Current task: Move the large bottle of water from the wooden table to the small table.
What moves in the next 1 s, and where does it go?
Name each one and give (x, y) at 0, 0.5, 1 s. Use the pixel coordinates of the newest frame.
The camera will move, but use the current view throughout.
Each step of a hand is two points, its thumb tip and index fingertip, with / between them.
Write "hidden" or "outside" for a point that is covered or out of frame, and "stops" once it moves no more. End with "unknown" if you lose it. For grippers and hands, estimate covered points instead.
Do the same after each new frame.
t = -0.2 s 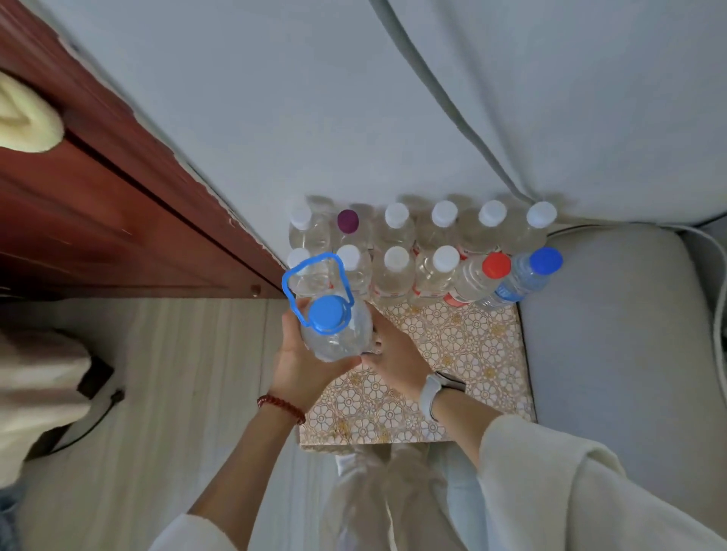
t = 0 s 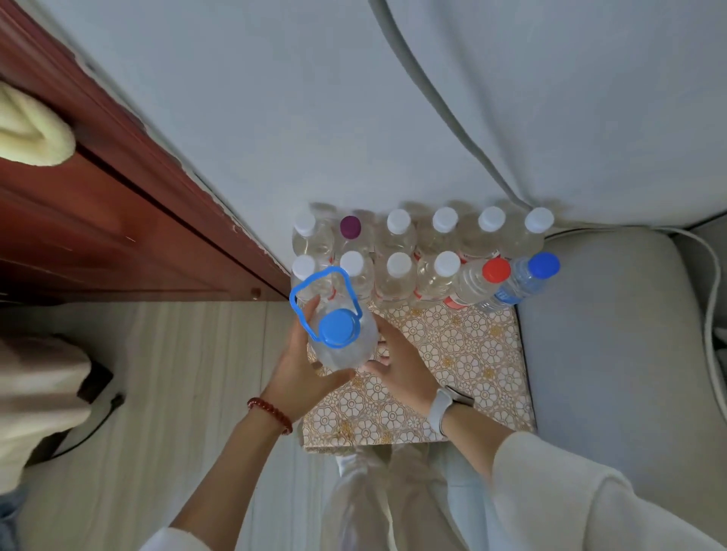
large clear water bottle with blue cap and handle: (343, 337) (331, 329) (330, 333)
left hand: (356, 372)/(326, 297) (343, 362)/(305, 296) (330, 370)/(293, 305)
right hand: (359, 360)/(363, 310) (365, 325)/(347, 304) (362, 322)/(348, 301)

